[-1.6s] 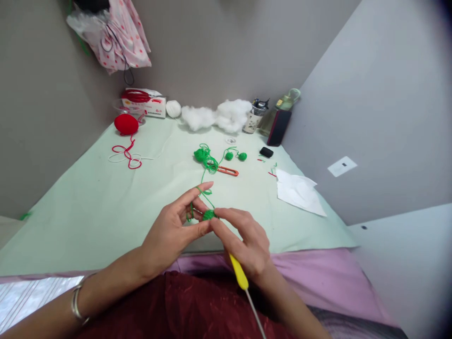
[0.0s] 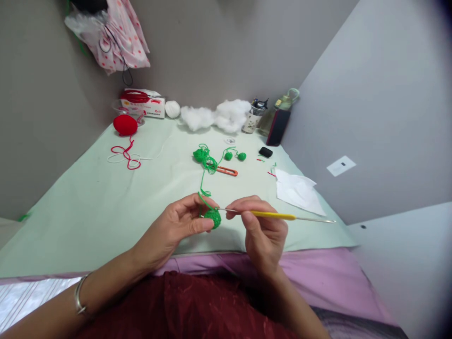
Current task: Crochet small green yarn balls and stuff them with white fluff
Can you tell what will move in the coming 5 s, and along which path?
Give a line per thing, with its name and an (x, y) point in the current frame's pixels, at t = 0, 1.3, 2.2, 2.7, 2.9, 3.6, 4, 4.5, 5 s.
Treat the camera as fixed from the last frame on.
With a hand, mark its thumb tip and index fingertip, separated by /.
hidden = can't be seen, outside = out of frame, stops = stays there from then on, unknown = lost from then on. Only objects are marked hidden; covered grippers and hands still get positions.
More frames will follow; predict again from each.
yellow-handled crochet hook: (273, 216) (262, 206) (263, 206) (232, 270) (259, 264) (271, 230) (260, 204) (265, 206) (262, 227)
left hand: (217, 220)/(217, 209) (216, 220)/(213, 178) (218, 222)/(216, 183) (218, 213)/(207, 177) (217, 214)/(215, 188) (218, 216)/(220, 188) (214, 220)/(219, 190) (211, 216)/(222, 192) (218, 229)/(219, 188)
right hand: (244, 211)/(235, 210) (244, 207)/(235, 210) (244, 211)/(235, 213) (220, 226)/(208, 225) (228, 230)/(218, 227) (239, 220)/(231, 216) (243, 206)/(235, 209) (242, 207)/(233, 211) (230, 219)/(220, 217)

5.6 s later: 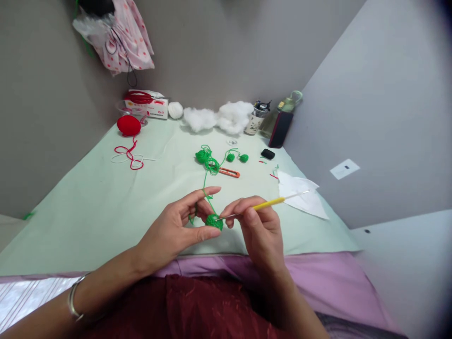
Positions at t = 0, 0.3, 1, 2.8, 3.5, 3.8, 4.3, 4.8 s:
yellow-handled crochet hook: (264, 205) (268, 212) (266, 219) (253, 284) (269, 217) (263, 221) (264, 234) (258, 218)
left hand: (222, 230)/(219, 189) (223, 229)/(220, 190) (217, 230)/(220, 193) (223, 231)/(224, 195) (210, 232)/(222, 195) (215, 223)/(221, 191) (220, 227)/(223, 195) (221, 230)/(221, 188)
right hand: (247, 210)/(233, 214) (243, 216)/(232, 220) (235, 222)/(224, 229) (226, 241)/(215, 236) (248, 220)/(238, 222) (236, 218)/(226, 217) (230, 221)/(220, 221) (234, 221)/(224, 221)

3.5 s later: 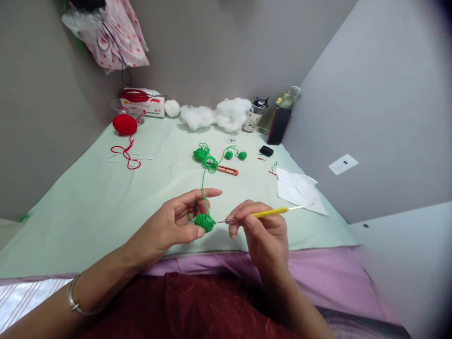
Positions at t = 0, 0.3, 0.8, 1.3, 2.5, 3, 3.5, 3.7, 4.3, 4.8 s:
yellow-handled crochet hook: (266, 214) (260, 218) (260, 231) (254, 215) (258, 216) (256, 217) (259, 205) (267, 228) (266, 258) (262, 211)
small green crocheted ball: (203, 222) (213, 220) (214, 225) (215, 228) (210, 222) (211, 225) (206, 222) (205, 221) (210, 226) (209, 223)
left hand: (207, 230)/(219, 193) (212, 221)/(217, 188) (217, 225)/(220, 192) (217, 227)/(218, 186) (209, 216)/(218, 187) (215, 233)/(214, 185) (213, 228)/(212, 185) (215, 226)/(212, 184) (220, 232)/(219, 192) (214, 225)/(217, 190)
right hand: (245, 217)/(234, 219) (233, 215)/(223, 215) (227, 219)/(216, 219) (230, 218)/(221, 218) (231, 215)/(222, 215) (228, 219)/(217, 217) (239, 211)/(230, 216) (232, 225)/(219, 224) (228, 232)/(218, 227) (242, 214)/(232, 218)

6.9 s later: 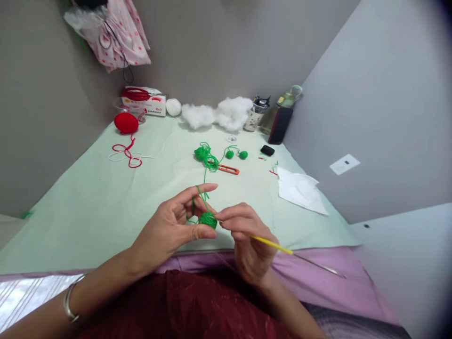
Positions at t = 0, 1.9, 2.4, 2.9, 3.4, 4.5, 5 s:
yellow-handled crochet hook: (273, 245) (248, 284) (275, 252) (273, 227) (268, 217) (261, 205) (269, 219)
left hand: (218, 229)/(215, 186) (217, 231)/(221, 193) (220, 239)/(217, 185) (210, 228)/(213, 190) (206, 207)/(222, 194) (221, 231)/(221, 189) (217, 228)/(219, 191)
right hand: (236, 231)/(223, 228) (226, 244)/(217, 236) (235, 232)/(228, 231) (243, 223)/(236, 221) (242, 217)/(236, 217) (243, 209)/(233, 214) (237, 219)/(224, 224)

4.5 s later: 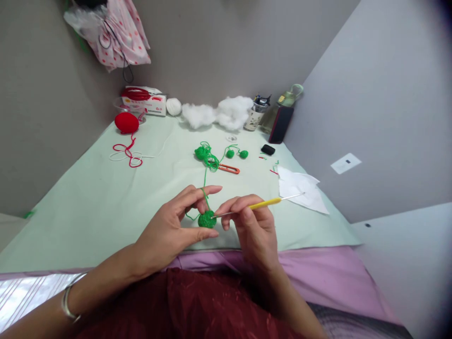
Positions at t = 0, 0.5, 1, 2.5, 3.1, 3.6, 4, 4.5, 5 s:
yellow-handled crochet hook: (261, 204) (270, 218) (273, 228) (258, 216) (255, 194) (250, 198) (254, 198) (261, 210) (269, 203)
small green crocheted ball: (207, 220) (205, 219) (207, 217) (213, 204) (208, 199) (207, 206) (213, 200) (211, 211) (205, 208)
left hand: (222, 230)/(222, 188) (218, 227)/(220, 190) (216, 225)/(215, 189) (211, 199)/(221, 188) (211, 192)/(219, 178) (210, 197)/(222, 183) (211, 198)/(221, 190) (213, 203)/(221, 193) (205, 197)/(212, 198)
right hand: (244, 208)/(233, 213) (238, 218)/(224, 223) (234, 221)/(221, 223) (230, 204)/(220, 200) (229, 189)/(220, 189) (222, 195)/(211, 194) (227, 193)/(217, 193) (228, 199)/(217, 193) (241, 194)/(230, 193)

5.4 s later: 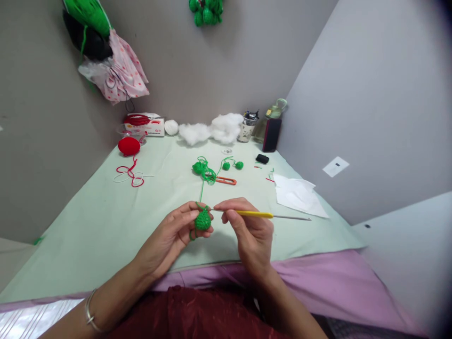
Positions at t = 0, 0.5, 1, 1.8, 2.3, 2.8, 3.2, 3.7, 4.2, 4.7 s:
yellow-handled crochet hook: (256, 214) (255, 216) (230, 254) (221, 255) (252, 208) (222, 262) (244, 229) (249, 207) (251, 219) (252, 204)
small green crocheted ball: (203, 220) (204, 220) (209, 228) (203, 228) (197, 230) (205, 233) (206, 227) (203, 228) (202, 223) (201, 230)
left hand: (202, 210)/(207, 211) (205, 211)/(210, 211) (209, 214)/(211, 195) (208, 213)/(213, 195) (202, 216)/(214, 201) (210, 214)/(211, 194) (210, 212)/(207, 188) (208, 214)/(208, 189) (207, 210)/(205, 185) (207, 212)/(208, 188)
right hand: (229, 209)/(219, 211) (227, 211)/(219, 210) (219, 223)/(207, 216) (213, 225)/(197, 219) (235, 208)/(229, 212) (217, 226)/(204, 220) (220, 214)/(209, 213) (227, 208)/(219, 209) (224, 213)/(214, 212) (234, 205)/(225, 209)

